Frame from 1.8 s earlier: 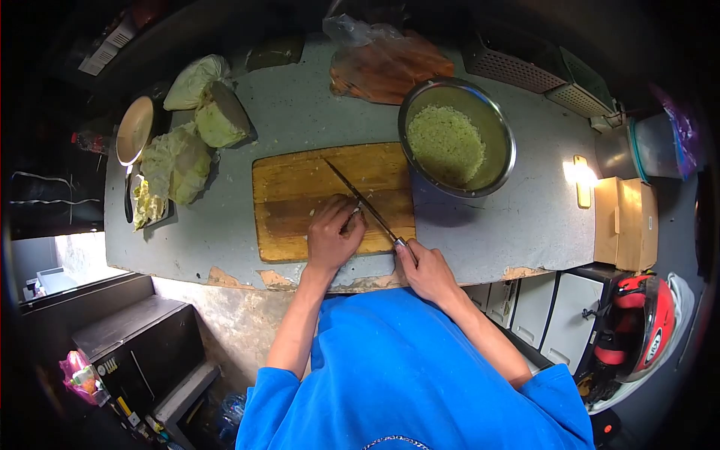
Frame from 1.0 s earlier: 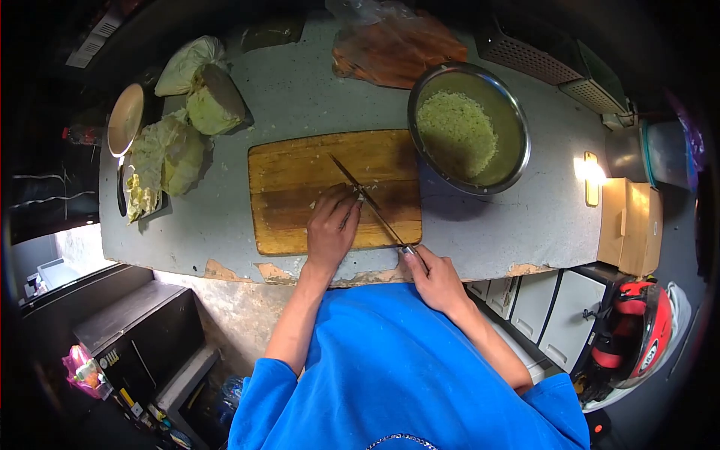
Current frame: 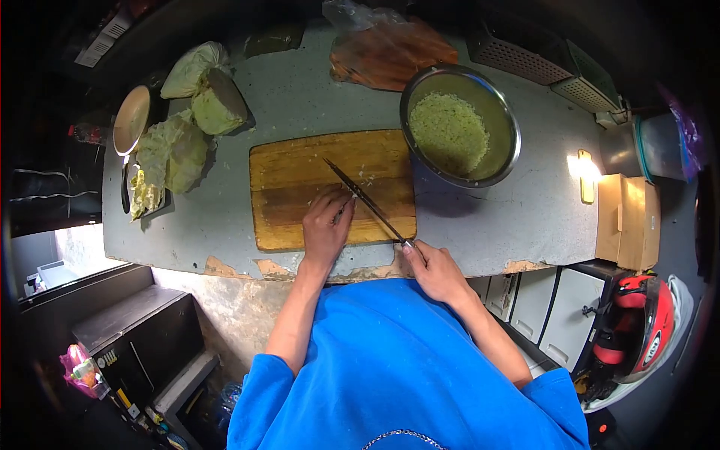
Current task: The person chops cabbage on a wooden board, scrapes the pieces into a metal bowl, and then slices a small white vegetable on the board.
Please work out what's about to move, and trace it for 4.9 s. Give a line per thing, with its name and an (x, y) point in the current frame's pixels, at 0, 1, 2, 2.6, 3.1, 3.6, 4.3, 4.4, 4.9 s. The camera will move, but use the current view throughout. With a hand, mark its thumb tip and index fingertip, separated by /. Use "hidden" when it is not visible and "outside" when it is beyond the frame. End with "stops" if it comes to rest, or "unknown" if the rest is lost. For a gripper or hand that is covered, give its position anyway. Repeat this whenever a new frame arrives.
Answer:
long kitchen knife: (372, 208) (364, 203) (358, 206) (353, 207) (365, 196) (371, 192) (371, 204) (370, 207) (363, 206)
left hand: (350, 202)/(349, 196) (343, 201)/(342, 195) (337, 203)/(333, 195) (334, 203)/(334, 198) (338, 203)/(334, 191) (342, 215)/(321, 176) (343, 204)/(330, 184) (337, 201)/(334, 189) (338, 202)/(335, 193)
right hand: (405, 247)/(410, 260) (393, 245)/(401, 259) (387, 248)/(395, 258) (382, 246)/(395, 253) (393, 240)/(403, 254) (401, 241)/(410, 254) (404, 250)/(411, 263) (402, 253)/(409, 265) (394, 248)/(407, 259)

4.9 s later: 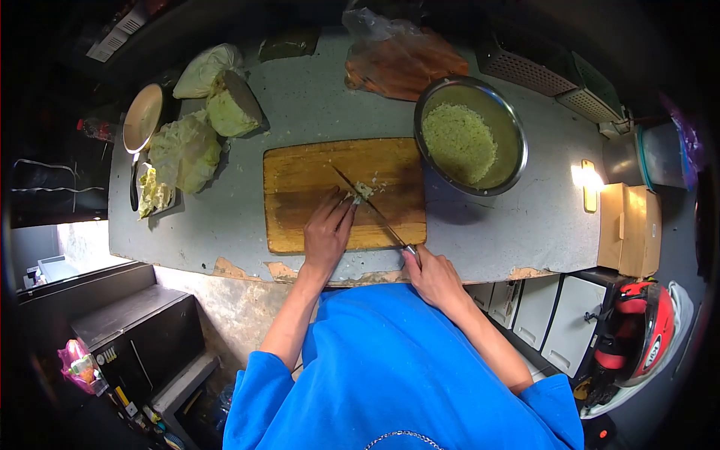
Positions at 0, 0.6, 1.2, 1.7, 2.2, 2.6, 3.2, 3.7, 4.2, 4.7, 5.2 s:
long kitchen knife: (376, 211) (372, 210) (369, 210) (390, 192) (387, 196) (382, 192) (378, 196) (340, 196) (351, 185) (342, 197) (365, 190)
bunch of small white vegetable slices: (360, 195) (357, 193) (355, 191) (329, 216) (329, 216) (329, 216) (329, 216) (344, 209) (346, 209) (336, 221) (349, 208)
left hand: (352, 207)/(349, 199) (349, 205)/(348, 198) (347, 208)/(346, 200) (314, 221)/(295, 201) (322, 245)/(298, 220) (296, 237)/(292, 235) (334, 227)/(313, 204) (351, 223)/(343, 201) (342, 224)/(335, 203) (340, 232)/(328, 209) (339, 226)/(339, 217)
right hand: (405, 253)/(417, 264) (402, 252)/(409, 263) (398, 248)/(410, 259) (416, 237)/(425, 252) (416, 241)/(425, 257) (414, 239)/(423, 253) (408, 238)/(416, 251) (381, 229)/(403, 241) (389, 223)/(404, 239) (373, 241)/(385, 237) (400, 232)/(407, 242)

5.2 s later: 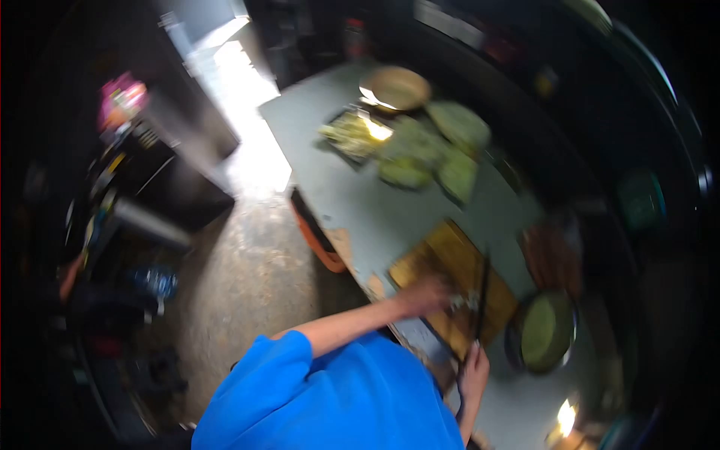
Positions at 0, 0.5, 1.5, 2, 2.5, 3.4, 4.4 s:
long kitchen knife: (481, 304) (464, 317) (468, 323) (468, 319) (474, 323) (454, 316) (444, 307)
bunch of small white vegetable slices: (459, 303) (457, 299) (452, 298) (451, 297) (451, 298) (447, 296) (443, 297)
left hand: (443, 306)/(448, 301) (450, 304)/(456, 293) (452, 303)/(458, 290) (452, 301)/(457, 290) (451, 303)/(455, 294) (448, 299)/(453, 293) (441, 299)/(449, 294)
right hand: (475, 343)/(466, 353) (453, 360)/(447, 363) (456, 364)/(451, 364) (461, 361)/(454, 365) (466, 360)/(453, 368) (436, 355)/(428, 361) (425, 342)/(420, 352)

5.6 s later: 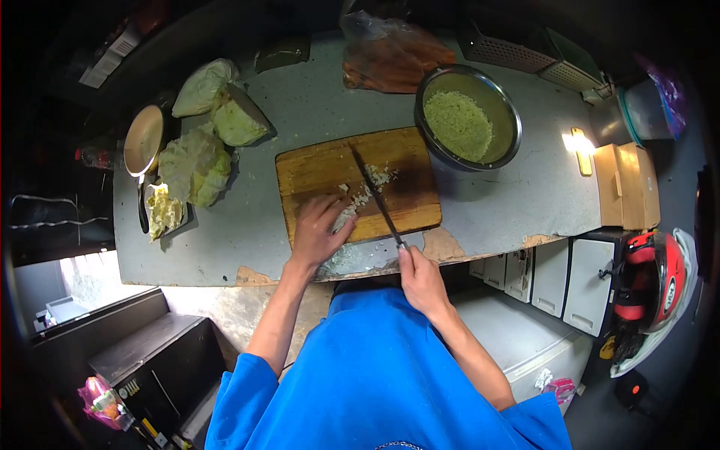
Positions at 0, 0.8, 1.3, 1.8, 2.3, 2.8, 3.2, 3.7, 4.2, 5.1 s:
long kitchen knife: (379, 202) (421, 188) (426, 188) (434, 206) (460, 215) (447, 224) (400, 219) (392, 225) (366, 231) (369, 225)
bunch of small white vegetable slices: (353, 206) (347, 213) (347, 213) (359, 203) (400, 191) (377, 193) (363, 198) (361, 199) (359, 201) (353, 208)
left hand: (349, 216)/(347, 203) (339, 178)/(342, 172) (348, 174)/(350, 165) (361, 169)/(352, 157) (416, 196)/(411, 182) (377, 218)/(366, 194) (355, 215)/(350, 190) (347, 212)/(348, 199) (344, 213)/(346, 201) (342, 212)/(344, 204)
right hand: (400, 251)/(404, 261) (440, 246)/(442, 258) (445, 245)/(445, 255) (447, 257)/(449, 267) (470, 263)/(470, 268) (464, 269)/(463, 274) (431, 270)/(429, 271) (413, 278)/(409, 289) (379, 282)/(380, 302) (388, 258)/(390, 289)

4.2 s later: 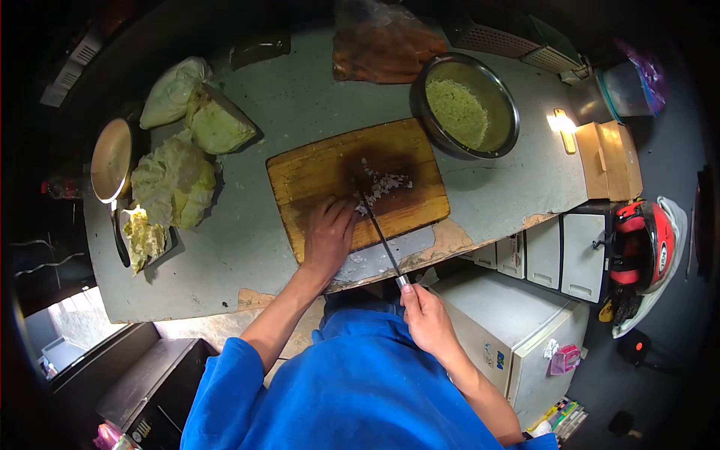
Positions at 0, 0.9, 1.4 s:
long kitchen knife: (380, 233) (390, 228) (369, 218)
right hand: (405, 286)/(405, 305) (413, 259)/(416, 291) (387, 264)/(386, 275)

